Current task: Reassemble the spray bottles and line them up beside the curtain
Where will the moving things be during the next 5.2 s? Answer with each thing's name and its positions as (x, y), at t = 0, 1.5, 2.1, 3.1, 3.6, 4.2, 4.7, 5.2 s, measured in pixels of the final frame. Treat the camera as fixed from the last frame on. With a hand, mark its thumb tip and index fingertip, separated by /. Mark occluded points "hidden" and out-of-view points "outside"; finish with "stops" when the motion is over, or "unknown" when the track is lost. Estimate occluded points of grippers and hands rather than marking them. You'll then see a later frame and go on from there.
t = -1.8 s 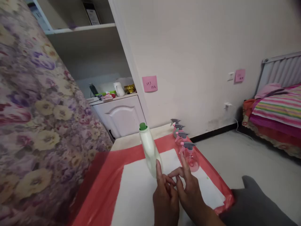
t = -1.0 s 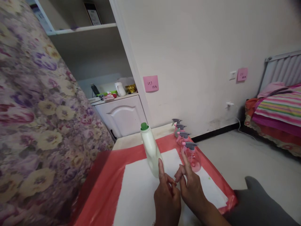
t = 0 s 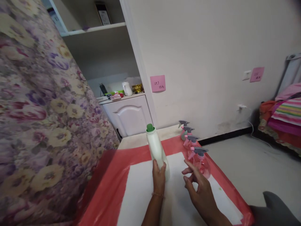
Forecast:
pale green detergent jug: (157, 152) hidden (133, 179) (138, 175) (140, 174) (140, 176) stops
clear pink spray bottle body: (203, 168) (203, 168) (203, 168) (202, 165) (201, 165) (195, 180) (177, 205) (179, 204)
grey and pink trigger spray head: (199, 152) (199, 152) (199, 152) (200, 149) (199, 150) (190, 163) (171, 188) (172, 187)
right hand: (187, 177)/(185, 162) (164, 202)/(157, 188) (160, 205)/(153, 196) (203, 171)/(208, 159) (199, 173)/(202, 155) (192, 191)/(194, 169) (177, 224)/(177, 191) (176, 210)/(179, 189)

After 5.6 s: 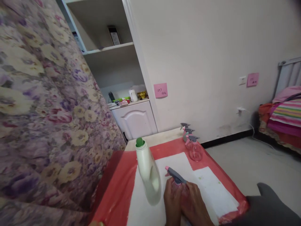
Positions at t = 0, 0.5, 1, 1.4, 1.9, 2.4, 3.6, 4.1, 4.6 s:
grey and pink trigger spray head: (175, 175) (180, 174) (179, 173) (179, 171) stops
left hand: (181, 184)/(178, 178) (181, 183)/(183, 174) (174, 179)/(179, 174) (180, 175)/(182, 176) (178, 173)/(180, 176) (179, 173)/(181, 173) (178, 174)/(181, 173) (178, 174)/(182, 176) (179, 174)/(182, 176)
right hand: (182, 196)/(183, 183) (181, 201)/(182, 177) (183, 203)/(182, 178) (182, 203)/(182, 178) (178, 182)/(181, 178) (178, 182)/(178, 177) stops

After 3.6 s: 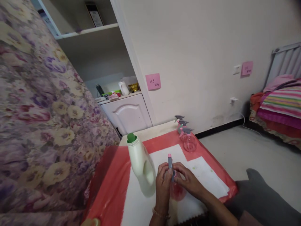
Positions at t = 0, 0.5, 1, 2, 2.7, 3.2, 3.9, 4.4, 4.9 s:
clear pink spray bottle body: (178, 191) (178, 191) (177, 192) (178, 191) (180, 198) (178, 188) (177, 188) (175, 179) (157, 141)
grey and pink trigger spray head: (171, 167) (171, 167) (171, 167) (172, 166) (173, 173) (157, 190) (132, 204) (132, 202) (135, 202)
left hand: (171, 169)/(174, 168) (171, 169)/(175, 170) (171, 169)/(175, 171) (173, 170)/(176, 167) (177, 180)/(176, 170) (160, 207)/(155, 188) (130, 212)/(130, 203) (129, 209)/(130, 202) (132, 208)/(132, 198)
right hand: (172, 179)/(170, 173) (170, 179)/(171, 170) (170, 178)/(172, 172) (173, 177)/(170, 171) (173, 186)/(168, 169) (176, 198)/(175, 167) (177, 203)/(177, 175) (175, 191)/(173, 166) (159, 153)/(156, 133)

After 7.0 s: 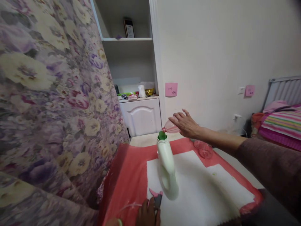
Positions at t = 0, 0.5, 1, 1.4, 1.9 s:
right hand: (183, 127)/(170, 119) (182, 124)/(169, 119) (182, 123)/(169, 118) stops

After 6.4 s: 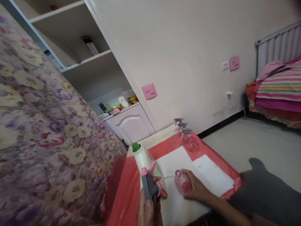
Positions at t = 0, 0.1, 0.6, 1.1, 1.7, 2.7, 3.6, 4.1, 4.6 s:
grey and pink trigger spray head: hidden (155, 179) (164, 167) (172, 165) (174, 162) stops
right hand: (188, 198)/(182, 172) (188, 198)/(182, 171) (188, 197)/(181, 171) (187, 197)/(181, 170) (186, 195)/(182, 168) (178, 172)/(181, 170) (176, 176)/(178, 168) (177, 173)/(176, 170) (177, 171)/(178, 169)

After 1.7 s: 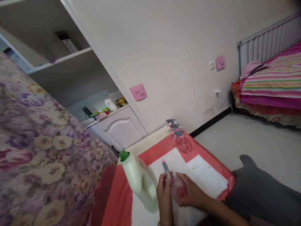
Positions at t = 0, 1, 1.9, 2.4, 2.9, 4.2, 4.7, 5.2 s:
left hand: (170, 174)/(173, 175) (171, 174)/(171, 176) (172, 175)/(171, 178) (172, 175)/(172, 177) (172, 175)/(172, 178) (172, 175)/(172, 177) (171, 174)/(172, 174) (174, 184)/(174, 175)
right hand: (182, 204)/(176, 174) (172, 180)/(174, 177) (170, 185)/(171, 176) (170, 182)/(170, 178) (170, 180)/(171, 177) (170, 181)/(171, 176) (173, 181)/(171, 168) (182, 193)/(176, 177)

